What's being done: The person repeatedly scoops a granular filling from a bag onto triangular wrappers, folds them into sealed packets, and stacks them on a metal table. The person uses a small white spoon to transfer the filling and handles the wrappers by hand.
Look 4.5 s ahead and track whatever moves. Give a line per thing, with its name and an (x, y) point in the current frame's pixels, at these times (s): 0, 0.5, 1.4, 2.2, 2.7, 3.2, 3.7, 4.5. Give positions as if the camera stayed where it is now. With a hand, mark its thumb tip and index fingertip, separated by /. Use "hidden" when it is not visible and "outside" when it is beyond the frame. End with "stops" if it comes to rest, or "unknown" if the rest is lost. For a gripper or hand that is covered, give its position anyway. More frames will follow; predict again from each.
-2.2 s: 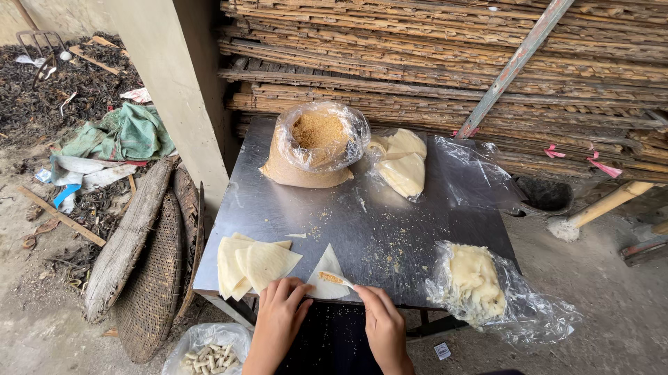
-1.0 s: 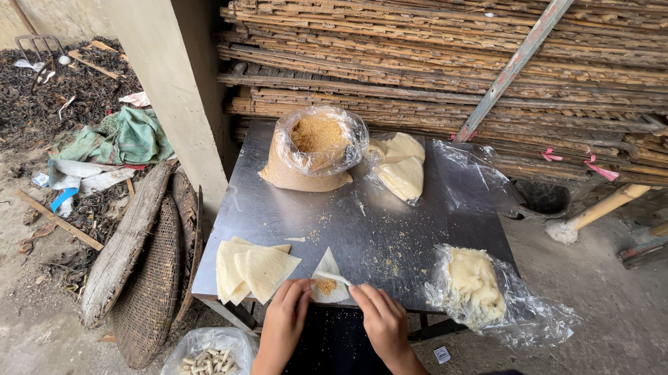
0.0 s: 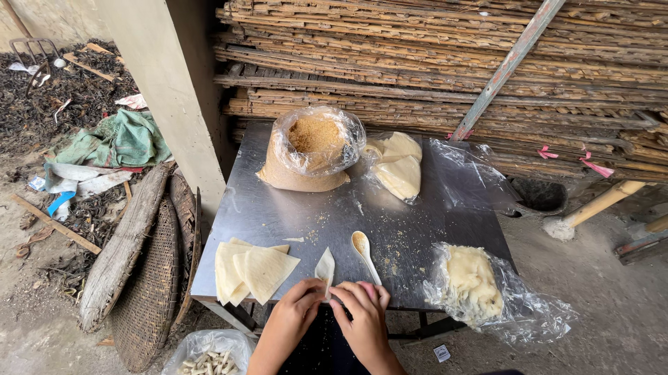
triangular wrapper with filling: (326, 275) (326, 276) (326, 264) (326, 264) (326, 260) (325, 259) (325, 257) (320, 252)
left hand: (319, 307)/(322, 294) (319, 303)/(320, 287) (323, 274)/(322, 269) (321, 279)/(322, 271) (318, 278)/(320, 266) stops
right hand: (331, 302)/(334, 290) (330, 306)/(334, 283) (329, 275)/(334, 269) (329, 279)/(328, 275) (326, 273)/(327, 267) (324, 272)/(326, 259) (332, 267)/(328, 258) (330, 259)/(324, 250)

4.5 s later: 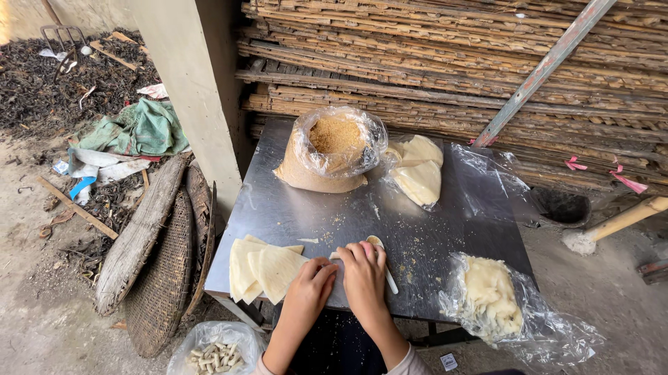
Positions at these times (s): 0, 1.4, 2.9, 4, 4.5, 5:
triangular wrapper with filling: (335, 256) (206, 360) hidden hidden hidden hidden
small stack of triangular wrappers: (279, 269) (279, 269) (277, 247) (343, 305) (333, 296) (333, 290)
thin triangular wrapper: hidden hidden hidden (371, 288) (365, 211) (364, 222)
left hand: (334, 278)/(335, 268) (214, 357)/(211, 348) (265, 227)/(265, 223) (334, 299)/(337, 299) (321, 288)/(327, 287) (322, 289)/(331, 287)
right hand: (345, 264)/(338, 254) (417, 269)/(431, 253) (375, 295)/(374, 282) (382, 282)/(377, 279) (361, 223)/(363, 222) (333, 298)/(340, 284)

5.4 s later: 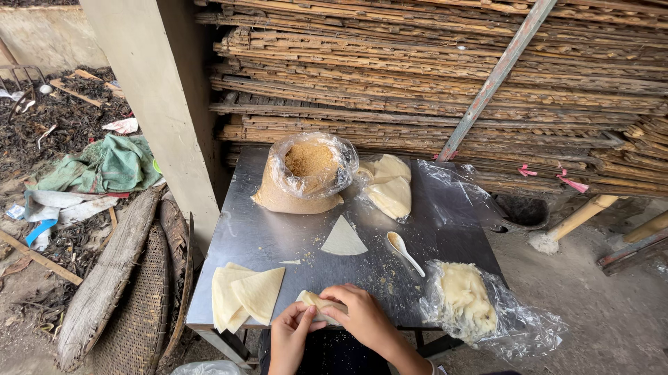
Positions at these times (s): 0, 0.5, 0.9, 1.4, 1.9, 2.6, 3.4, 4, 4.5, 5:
small stack of triangular wrappers: (320, 305) (324, 307) (323, 309) (316, 305) (316, 311) (312, 316) (313, 312) (317, 307) (319, 311) (317, 314)
thin triangular wrapper: hidden (345, 211) (346, 246) (345, 253) stops
thin triangular wrapper: hidden hidden hidden hidden (333, 301) (370, 220) (345, 270) stops
thin triangular wrapper: hidden hidden hidden hidden hidden hidden hidden hidden (349, 246) (343, 284)
left hand: (312, 308)/(318, 307) (312, 307)/(318, 307) (311, 307)/(317, 309) (313, 310)/(317, 313) (313, 311)/(315, 306) (304, 313)/(305, 303) (296, 309)/(307, 309) (311, 318)/(317, 322) (306, 316)/(310, 321) (306, 320)/(311, 321)
right hand: (325, 308)/(323, 295) (359, 221)/(357, 215) (343, 262)/(341, 259) (322, 322)/(328, 306) (333, 298)/(331, 296) (385, 218)/(386, 217) (343, 289)/(344, 279) (331, 322)/(331, 318) (362, 248)/(363, 244) (346, 300)/(348, 294)

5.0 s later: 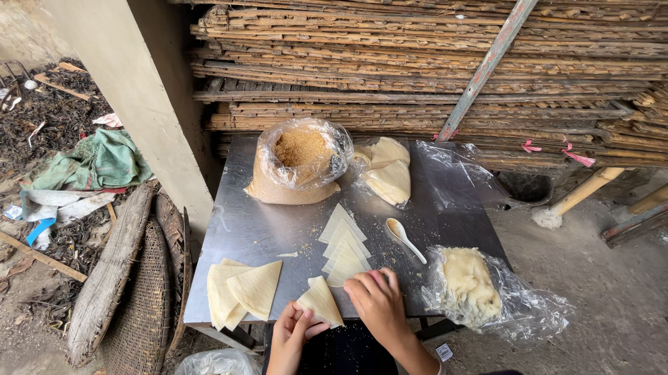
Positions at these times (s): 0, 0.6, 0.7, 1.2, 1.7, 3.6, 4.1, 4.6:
small stack of triangular wrappers: (320, 302) (323, 303) (323, 303) (321, 309) (325, 316) (295, 292) (267, 284) (238, 277)
thin triangular wrapper: hidden hidden hidden hidden (333, 308) (364, 302) stops
left hand: (308, 310)/(313, 310) (315, 318)/(321, 314) (316, 321)/(321, 316) (323, 326)/(324, 320) (327, 329)/(323, 324) (276, 281)/(274, 280) unknown
right hand: (347, 289)/(349, 283) (329, 321)/(334, 313) (330, 321)/(331, 315) (327, 327)/(332, 318) (339, 309)/(341, 310) (364, 351)/(363, 343) (359, 356)/(358, 350) (391, 345)/(388, 339)

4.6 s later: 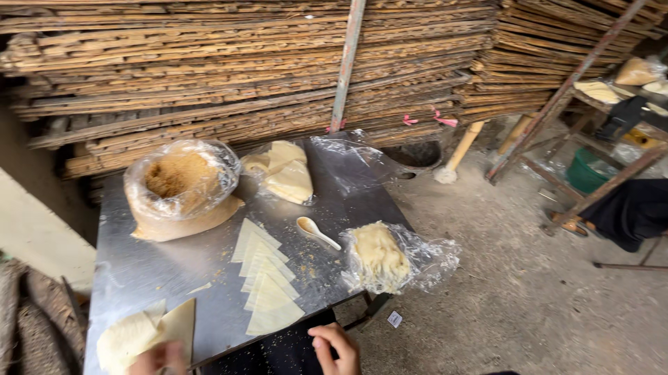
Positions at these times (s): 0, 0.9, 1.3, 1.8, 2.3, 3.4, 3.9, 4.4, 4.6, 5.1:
right hand: (318, 338)/(314, 332) (391, 289)/(378, 260) (386, 287)/(373, 265) (391, 286)/(381, 278) (352, 291)/(336, 287) (290, 297)/(257, 278) (291, 275)/(257, 260) (288, 254)/(248, 248) (283, 245)/(244, 244) (277, 226)/(241, 236)

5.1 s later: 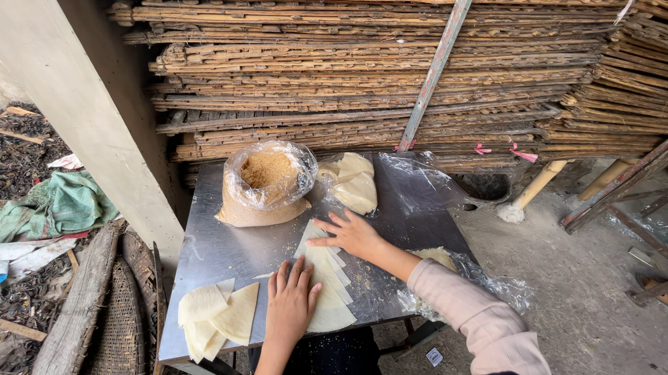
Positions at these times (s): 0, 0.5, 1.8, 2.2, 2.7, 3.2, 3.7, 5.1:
small white spoon: hidden hidden hidden hidden hidden (370, 242) (345, 203) (331, 290)
left hand: (319, 284)/(307, 263) (321, 285)/(308, 264) (319, 286)/(306, 264) (319, 287)/(306, 266) (310, 293)/(306, 280) (312, 343)/(313, 321) (312, 335)/(312, 328) (313, 332)/(312, 327)
right hand: (339, 238)/(305, 241) (334, 227)/(303, 231) (335, 232)/(313, 215) (352, 248)/(317, 242) (353, 227)/(326, 212) (381, 258)/(388, 254) (369, 195)/(359, 192) (363, 286)/(352, 278)

